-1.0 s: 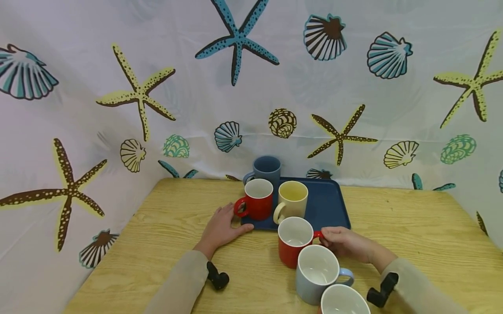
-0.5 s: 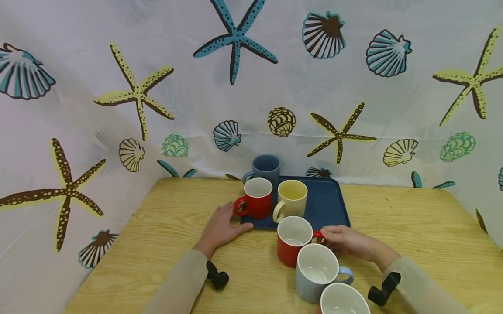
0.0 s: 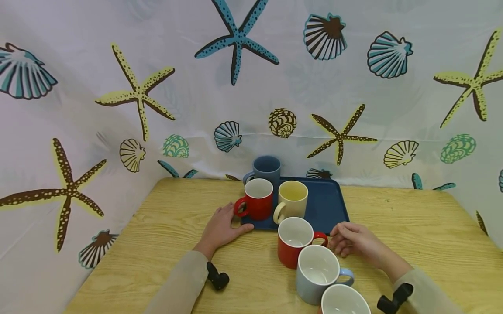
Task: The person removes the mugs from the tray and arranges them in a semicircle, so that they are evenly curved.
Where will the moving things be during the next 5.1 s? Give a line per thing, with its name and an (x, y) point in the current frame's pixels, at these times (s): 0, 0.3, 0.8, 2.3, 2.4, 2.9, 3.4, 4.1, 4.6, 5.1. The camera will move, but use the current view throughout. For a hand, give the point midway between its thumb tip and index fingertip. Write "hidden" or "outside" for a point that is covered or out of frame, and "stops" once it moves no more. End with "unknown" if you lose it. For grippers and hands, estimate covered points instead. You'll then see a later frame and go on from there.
right hand: (312, 224) (320, 219) (328, 207) (320, 216) stops

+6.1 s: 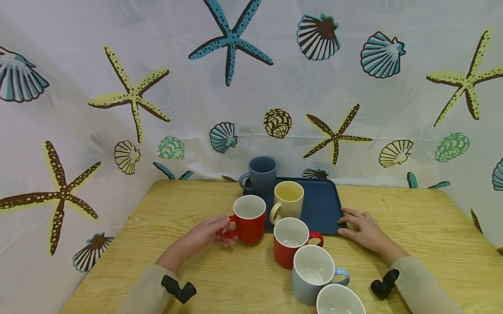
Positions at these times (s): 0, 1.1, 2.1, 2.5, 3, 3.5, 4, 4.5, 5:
red mug with white interior: (249, 219) (253, 239) (256, 235) stops
left hand: (218, 218) (218, 235) (221, 230) (224, 222) (232, 207) (247, 200) (257, 199) (264, 204) (262, 201)

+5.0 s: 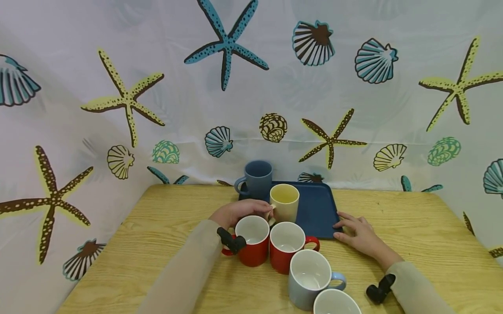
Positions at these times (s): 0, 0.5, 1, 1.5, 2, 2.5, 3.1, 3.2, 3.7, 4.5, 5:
pale yellow mug: (284, 205) (281, 203) (269, 195) (262, 193) (252, 197) (239, 202) (227, 212) (224, 213) (216, 227) (200, 244) (204, 263)
left hand: (258, 206) (253, 201) (242, 196) (234, 197) (225, 202) (214, 207) (201, 218) (199, 219) (188, 228) (170, 247) (172, 263)

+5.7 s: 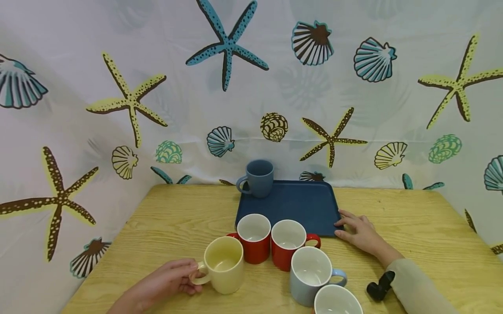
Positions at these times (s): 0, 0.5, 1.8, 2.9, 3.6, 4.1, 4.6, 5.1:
left hand: (188, 260) (195, 257) (208, 209) (221, 184) (224, 177) (228, 178) (232, 177) (233, 177)

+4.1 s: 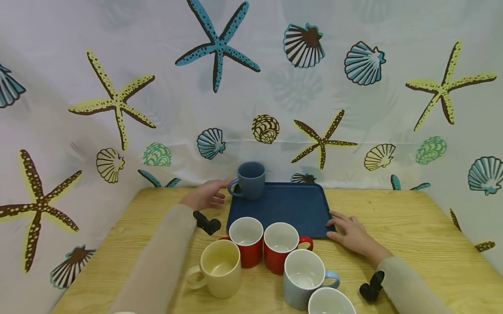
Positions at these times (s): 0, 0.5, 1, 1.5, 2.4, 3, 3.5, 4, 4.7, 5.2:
dark blue mug: (251, 181) (251, 180) (251, 182) (251, 183) (246, 190) (242, 195) (230, 198) (220, 204) (201, 215) (189, 224)
left hand: (219, 180) (224, 179) (225, 179) (228, 182) (220, 187) (215, 195) (202, 199) (192, 206) (173, 220) (161, 229)

